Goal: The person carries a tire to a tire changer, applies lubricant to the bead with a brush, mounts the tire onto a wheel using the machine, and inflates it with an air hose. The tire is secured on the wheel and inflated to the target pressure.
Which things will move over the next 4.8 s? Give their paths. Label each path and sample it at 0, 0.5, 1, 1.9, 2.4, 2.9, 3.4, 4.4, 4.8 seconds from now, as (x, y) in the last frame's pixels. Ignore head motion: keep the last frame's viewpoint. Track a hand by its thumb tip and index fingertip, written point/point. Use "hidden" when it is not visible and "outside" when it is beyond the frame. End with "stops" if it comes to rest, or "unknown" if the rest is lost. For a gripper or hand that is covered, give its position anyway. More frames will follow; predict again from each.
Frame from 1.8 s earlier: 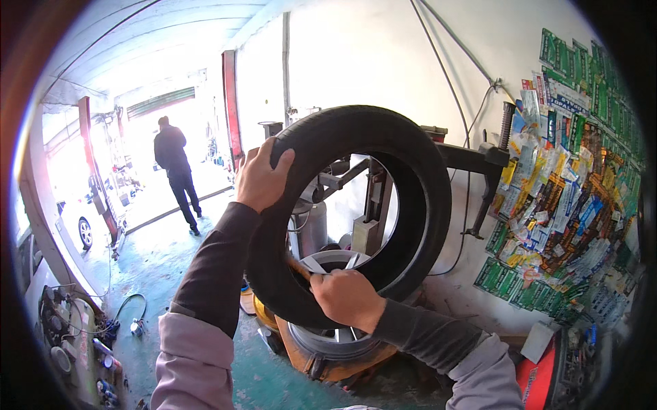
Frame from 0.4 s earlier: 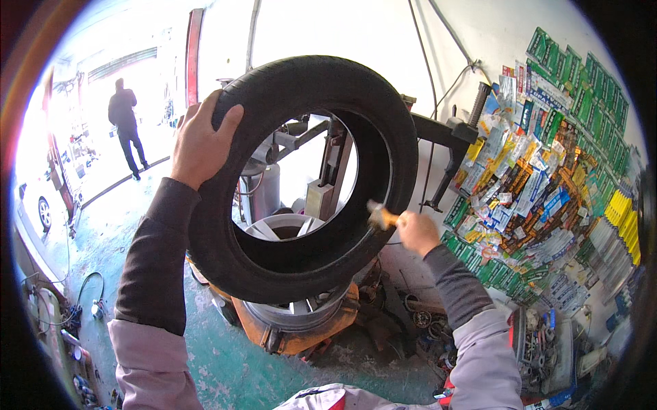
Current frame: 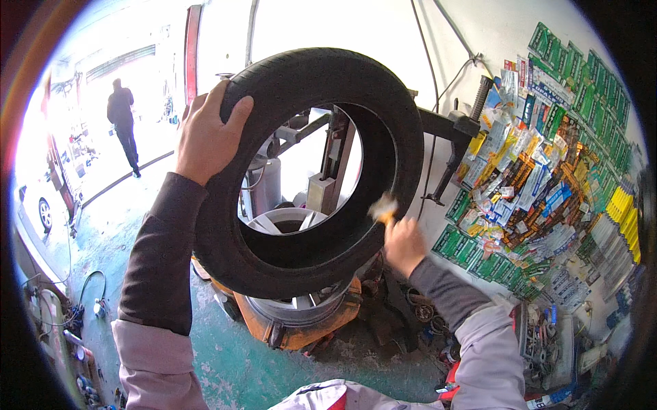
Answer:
black rubber tire: (308, 172) (300, 173) (290, 174) (291, 176) (295, 176) (307, 177) (298, 170) (249, 183) (290, 179)
wooden-handled lubricant brush: (386, 213) (411, 154) (295, 269) (368, 239) (260, 261) (321, 185) (412, 254) hidden hidden
left hand: (246, 101)/(221, 84) (247, 104)/(220, 86) (239, 104)/(217, 89) (233, 102)/(211, 86) (241, 101)/(216, 85) (221, 109)/(228, 88) (176, 129)/(181, 101) (103, 133)/(99, 122) (152, 115)/(145, 102)
right hand: (392, 233)/(396, 226) (423, 167)/(413, 176) (310, 271)/(307, 267) (378, 244)/(382, 246) (274, 262)/(279, 261) (329, 191)/(317, 197) (429, 272)/(425, 282) (402, 260)/(397, 267) (426, 146)/(420, 137)

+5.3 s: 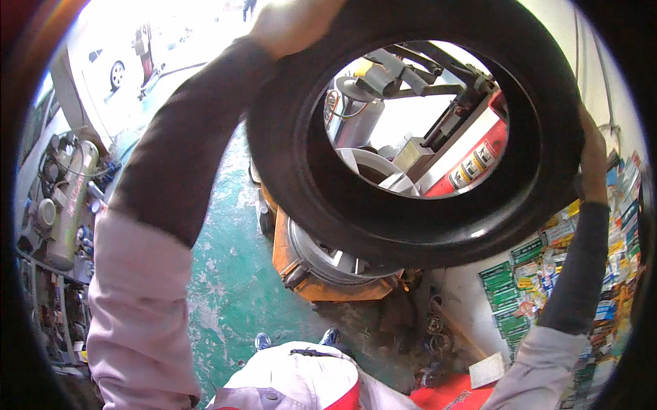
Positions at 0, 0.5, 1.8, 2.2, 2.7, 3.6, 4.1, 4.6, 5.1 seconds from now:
black rubber tire: (413, 123) (424, 142) (431, 162) (482, 218) (483, 278) (371, 213) (370, 207) (360, 212) (361, 218)
left hand: outside (313, 246)/(313, 241) (383, 314)/(416, 330) (370, 317)/(396, 320) (318, 346)/(351, 333) (276, 223)/(259, 224) (253, 205)/(234, 205) (287, 225)/(261, 219) (281, 238)/(251, 240)
right hand: (584, 113)/(574, 97) (536, 47)/(535, 36) (585, 154)/(602, 109) (539, 407)/(583, 385) outside/(507, 407) (450, 227)/(450, 229) (449, 224)/(453, 227) (434, 201)/(438, 202) (430, 202)/(435, 206)

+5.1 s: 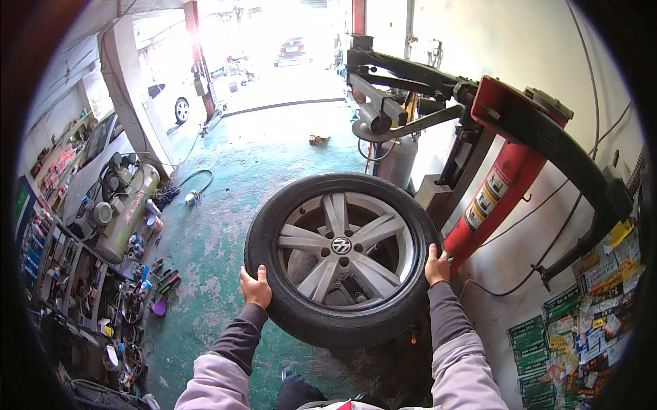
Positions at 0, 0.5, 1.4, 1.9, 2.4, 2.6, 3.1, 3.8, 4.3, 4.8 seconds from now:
black rubber tire: (344, 258) (346, 260) (348, 261) (348, 264) (357, 266) (353, 264) (345, 265) (337, 268) (333, 267) (340, 264)
tire changer swing arm with mounting head: (610, 203) (610, 203) (610, 203) (610, 203) (610, 203) (612, 204) (618, 236) (529, 239) (460, 155) (442, 139)
left hand: (261, 266)/(241, 264) (306, 181)/(299, 183) (325, 177)/(306, 178) (334, 366)/(351, 361) (334, 366)/(352, 366) (335, 365)/(351, 365) (340, 368)/(356, 363) (341, 368)/(349, 365) (346, 369)/(355, 365) (350, 365)/(366, 349)
right hand: (433, 245)/(444, 250) (407, 328)/(416, 336) (376, 348)/(390, 362) (363, 346)/(389, 354) (484, 308)/(494, 306) (581, 250)/(587, 255) (596, 256)/(599, 262) (459, 274)/(480, 266) (394, 214)/(443, 206) (433, 223)/(435, 215)

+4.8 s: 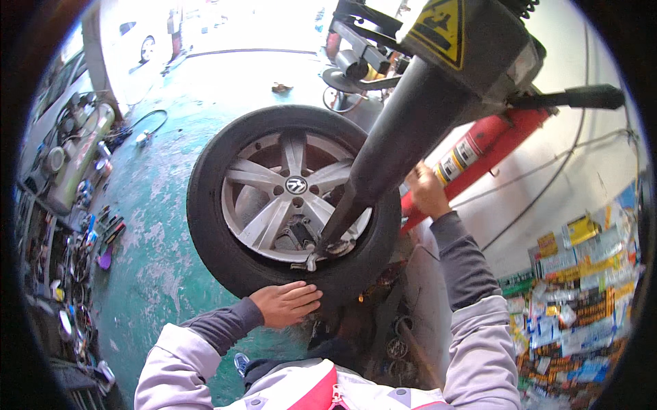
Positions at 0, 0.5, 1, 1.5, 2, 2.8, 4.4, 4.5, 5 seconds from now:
black rubber tire: (295, 205) (292, 211) (285, 209) (285, 214) (290, 210) (278, 209) (282, 200) stops
tire changer swing arm with mounting head: (447, 77) (447, 77) (444, 68) (439, 68) (435, 83) stops
left hand: (300, 320)/(317, 302) (310, 271)/(272, 239) (429, 161)/(378, 93) (416, 161)/(372, 98) (217, 250)/(197, 268) (206, 246)/(189, 254) (203, 184)/(188, 183) (207, 188)/(191, 186) (209, 185)/(193, 181)
right hand: (402, 170)/(403, 165) (355, 194)/(350, 182) (354, 191)/(349, 182) (357, 182)/(354, 175) (361, 188)/(363, 180) (345, 196)/(366, 181) (384, 268)/(397, 276) (386, 278)/(396, 287) (271, 213)/(285, 204)

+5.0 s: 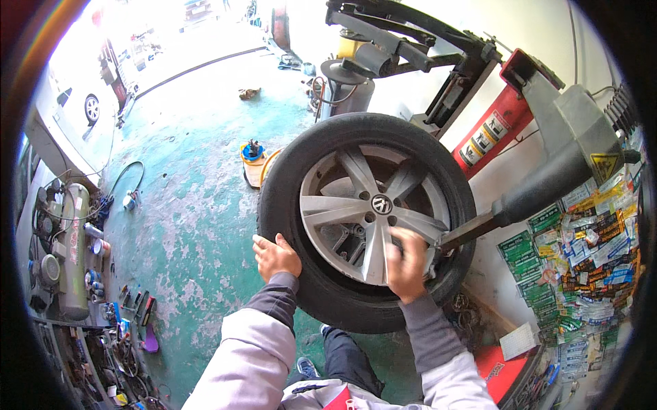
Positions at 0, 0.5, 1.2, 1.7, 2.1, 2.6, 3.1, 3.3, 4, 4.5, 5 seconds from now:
black rubber tire: (366, 222) (363, 227) (367, 232) (367, 228) (367, 227) (366, 235) (374, 217) (377, 216) (380, 214) (378, 216) (377, 220)
silver alloy wheel rim: (381, 205) (374, 210) (377, 218) (382, 219) (383, 220) (384, 204) stops
left hand: (278, 236)/(253, 238) (267, 224)/(244, 223) (275, 186)/(255, 179) (295, 163)/(279, 155) (314, 146)/(301, 135) (332, 129)/(328, 118) (357, 123)/(359, 117) (369, 124)/(370, 118) (400, 128)/(399, 125) (411, 126)/(400, 123) (427, 135)/(416, 140)
right hand: (391, 247)/(398, 233) (315, 185)/(321, 198) (329, 169)/(329, 186) (344, 160)/(343, 179) (351, 158)/(357, 174) (459, 283)/(461, 288) (427, 310)/(436, 323) (416, 317)/(428, 331) (421, 321)/(423, 332) (390, 321)/(403, 336) (395, 318)/(410, 326)

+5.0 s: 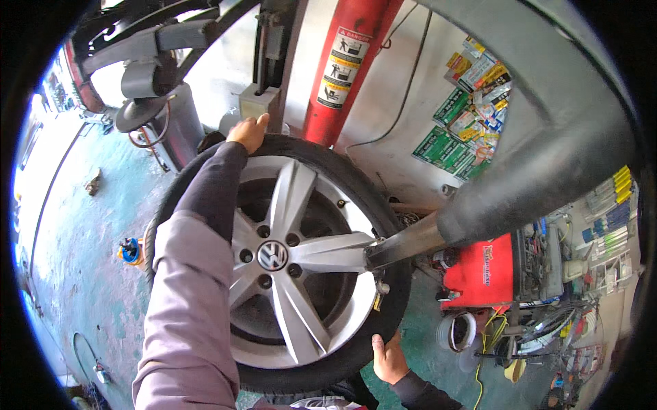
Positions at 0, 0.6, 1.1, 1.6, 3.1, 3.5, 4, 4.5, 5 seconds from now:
black rubber tire: (279, 264) (276, 281) (273, 282) (273, 278) (276, 274) (277, 273) (277, 273) (277, 273) (262, 276)
tire changer swing arm with mounting head: (575, 154) (575, 154) (575, 154) (575, 154) (575, 154) (575, 154) (633, 185) (624, 165) (633, 169)
left hand: (265, 114)/(256, 126) (321, 393)/(326, 380) (281, 388)/(282, 376) (250, 379)/(241, 367) (325, 407)/(339, 402) (347, 367)/(355, 357) (400, 349)/(406, 343) (266, 399)/(265, 398) outside
right hand: (376, 338)/(394, 323) (345, 345)/(358, 351) (363, 366)/(366, 358) (377, 401)/(377, 405) (380, 316)/(369, 322) (546, 190)/(539, 185) unknown

